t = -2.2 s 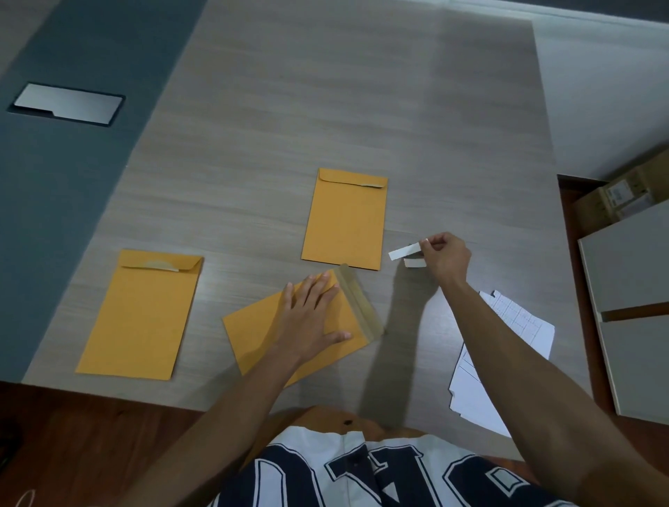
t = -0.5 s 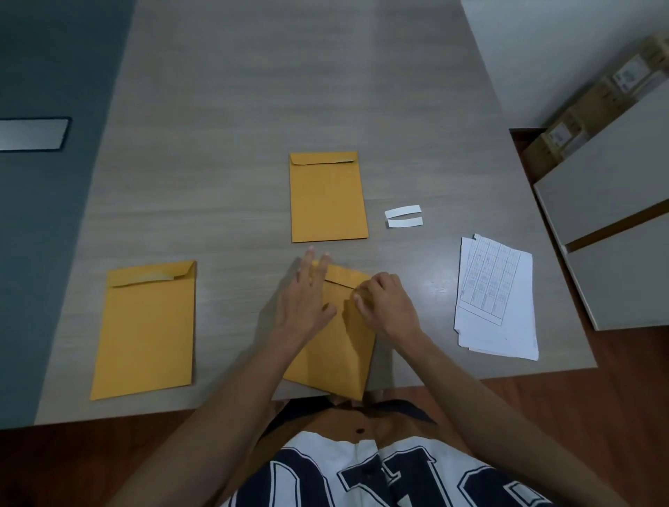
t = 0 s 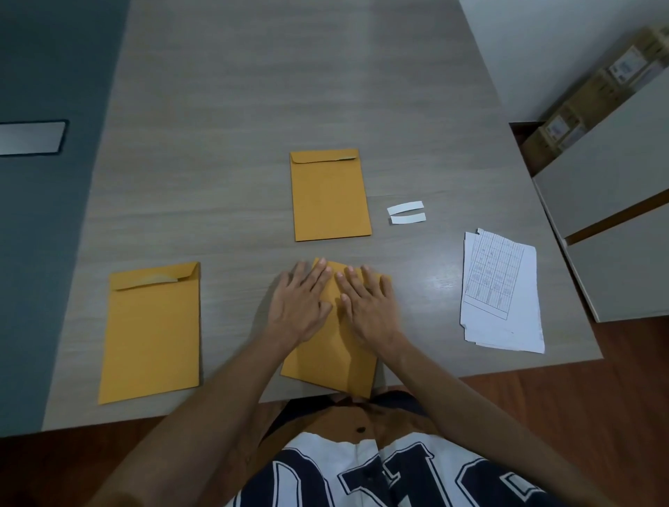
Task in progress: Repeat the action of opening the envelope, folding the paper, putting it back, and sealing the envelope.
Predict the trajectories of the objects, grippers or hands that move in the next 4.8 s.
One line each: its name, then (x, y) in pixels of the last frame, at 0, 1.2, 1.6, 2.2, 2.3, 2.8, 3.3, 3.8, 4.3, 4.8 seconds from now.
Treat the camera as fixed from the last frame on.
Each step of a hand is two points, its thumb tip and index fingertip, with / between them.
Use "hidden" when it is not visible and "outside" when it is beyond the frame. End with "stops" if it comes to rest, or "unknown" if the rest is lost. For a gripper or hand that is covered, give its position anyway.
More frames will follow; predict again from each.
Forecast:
yellow envelope: (336, 329) (338, 328) (339, 327) (342, 327) (347, 316) (336, 226) (330, 197) (330, 195) stops
left hand: (330, 296)/(327, 263) (332, 290)/(327, 262) (335, 291)/(327, 261) (331, 282)/(317, 265) (327, 269)/(315, 257) (305, 180)/(295, 170) (302, 155)/(294, 149) (315, 176)/(317, 162) (320, 177)/(317, 160) (281, 202)/(274, 183)
right hand: (348, 292)/(346, 280) (384, 302)/(381, 289) (380, 296)/(383, 295) (374, 282)/(379, 268) (373, 269)/(379, 256) (357, 180)/(362, 167) (351, 158)/(351, 147) (352, 162)/(339, 153) (348, 162)/(339, 156) (321, 184)/(315, 169)

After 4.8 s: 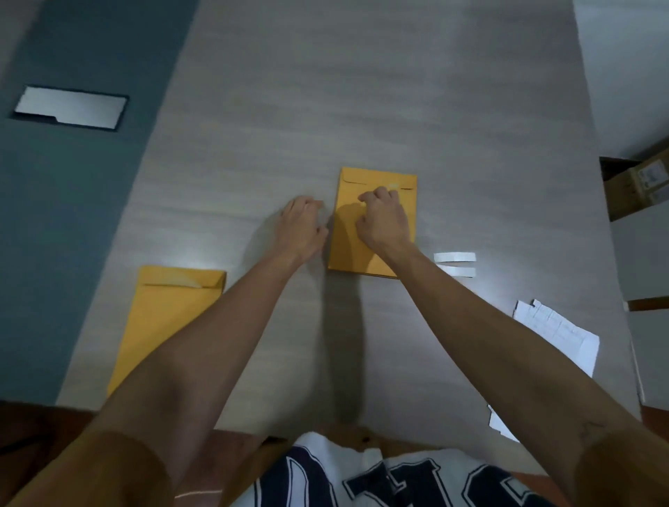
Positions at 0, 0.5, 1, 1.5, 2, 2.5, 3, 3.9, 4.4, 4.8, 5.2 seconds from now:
yellow envelope: (162, 322) (183, 320) (264, 334) (302, 355) (302, 362) (311, 364) (320, 366) (370, 370) stops
white paper strip: hidden (176, 290) (278, 313) (346, 341) (352, 329) (354, 317) (374, 317) (456, 246) (454, 239) stops
left hand: (321, 227)/(319, 205) (193, 324)/(172, 303) (269, 371)/(263, 342) (317, 394)/(316, 365) (320, 387)/(315, 366) (344, 330)/(339, 299) (353, 331)/(338, 290) (376, 321)/(343, 306) (377, 318)/(344, 303) (378, 325)/(346, 304) (369, 337)/(359, 309)
right hand: (368, 216)/(365, 197) (243, 309)/(244, 285) (314, 337)/(323, 312) (346, 351)/(359, 330) (358, 335)/(359, 319) (371, 322)/(368, 305) (398, 314)/(391, 306) (477, 251)/(481, 244) (477, 237)/(474, 231) (500, 268)/(495, 261) (492, 331)/(494, 325)

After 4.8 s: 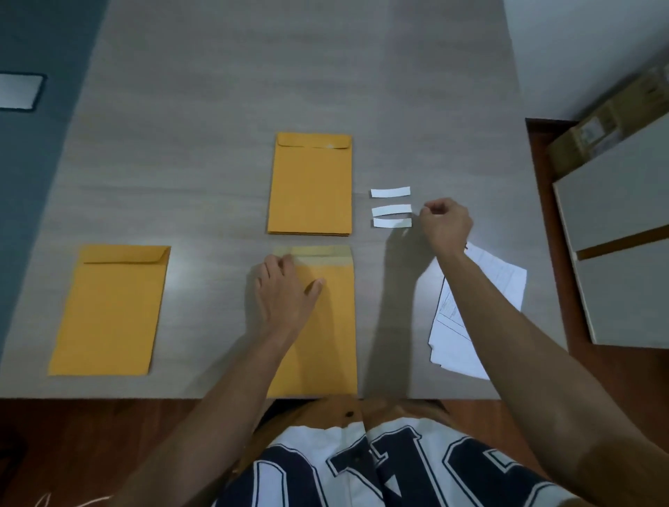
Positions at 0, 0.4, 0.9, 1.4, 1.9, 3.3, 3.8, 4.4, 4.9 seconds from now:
white sheets with printed table: (476, 310) (476, 310) (476, 310) (482, 310) (479, 306) (485, 308) (488, 306) (367, 245) (321, 277)
left hand: (320, 281)/(287, 264) (311, 293)/(301, 268) (426, 313)/(415, 287) (466, 303)/(453, 295) (472, 313)/(452, 276) (478, 310)/(467, 277) (483, 291)/(476, 282) (350, 257)/(340, 238) (279, 291)/(272, 271)
right hand: (428, 212)/(424, 207) (425, 272)/(427, 267) (494, 315)/(524, 318) (485, 318)/(523, 316) (483, 319)/(522, 316) (483, 320)/(521, 316) (485, 315)/(521, 311) (396, 274)/(410, 256) (352, 285)/(357, 269)

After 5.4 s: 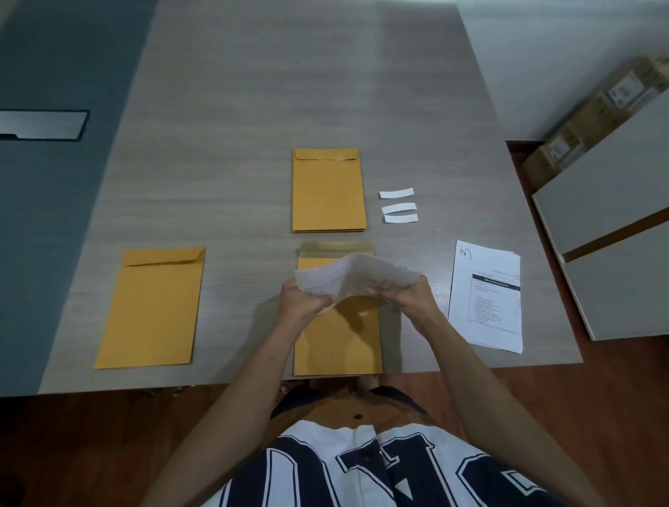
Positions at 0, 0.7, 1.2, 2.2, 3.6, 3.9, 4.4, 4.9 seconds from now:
yellow envelope: (338, 312) (335, 312) (302, 311) (304, 298) (305, 304) (327, 310) (325, 315) (321, 316)
white sheets with printed table: (355, 277) (397, 225) (387, 247) (365, 265) hidden hidden hidden hidden
left hand: (333, 301)/(324, 282) (340, 300)/(322, 250) (312, 303)/(325, 256) (350, 322)/(332, 242) (354, 301)/(314, 254) (334, 290)/(310, 260) (312, 291)/(313, 256) (313, 289)/(309, 257)
right hand: (369, 295)/(377, 275) (414, 235)/(422, 225) (405, 246)/(411, 240) (369, 260)/(368, 256) (350, 261)/(362, 250) (348, 277)/(354, 244) (336, 289)/(332, 261) (363, 292)/(360, 280)

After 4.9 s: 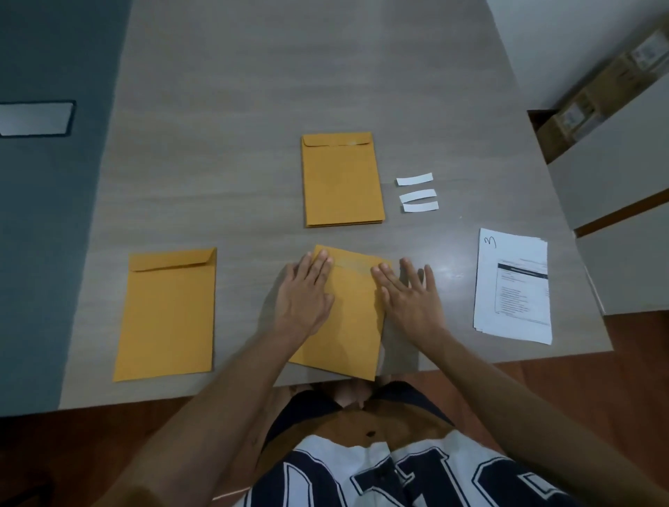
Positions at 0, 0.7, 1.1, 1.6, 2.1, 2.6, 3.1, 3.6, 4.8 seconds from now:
yellow envelope: (341, 313) (340, 312) (340, 313) (345, 318) (342, 249) (342, 184) (343, 181) stops
left hand: (332, 288)/(327, 254) (339, 284)/(337, 254) (315, 277)/(312, 255) (335, 270)/(324, 249) (317, 198)/(315, 188) (318, 141)/(313, 131) (318, 149)/(325, 141) (345, 172)/(325, 139) (190, 294)/(159, 285)
right hand: (386, 289)/(380, 274) (387, 289)/(381, 275) (386, 291)/(382, 280) (375, 267)/(380, 257) (367, 200)/(377, 192) (360, 139)/(367, 130) (363, 145)/(354, 142) (343, 154)/(351, 143) (263, 258)/(266, 251)

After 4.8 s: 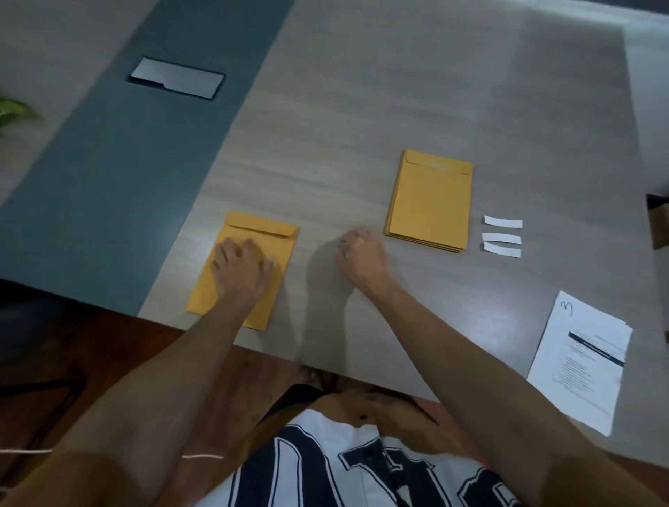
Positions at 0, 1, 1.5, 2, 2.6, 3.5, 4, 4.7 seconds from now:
yellow envelope: (245, 270) (386, 307) (390, 308) (399, 301) (407, 298) stops
white paper strip: hidden (451, 288) (452, 289) (452, 296) (474, 245) (513, 209) stops
left hand: (269, 258)/(246, 242) (405, 337)/(409, 299) (436, 321)/(436, 273) (429, 327)/(443, 267) (431, 327)/(442, 266) (439, 318)/(443, 269) (550, 328)/(537, 304) (581, 349)/(585, 303)
right hand: (341, 248)/(345, 243) (460, 317)/(462, 300) (456, 309)/(466, 294) (453, 288)/(454, 268) (500, 241)/(505, 240) (551, 218)/(553, 217) (607, 341)/(632, 349) (591, 370)/(632, 370)

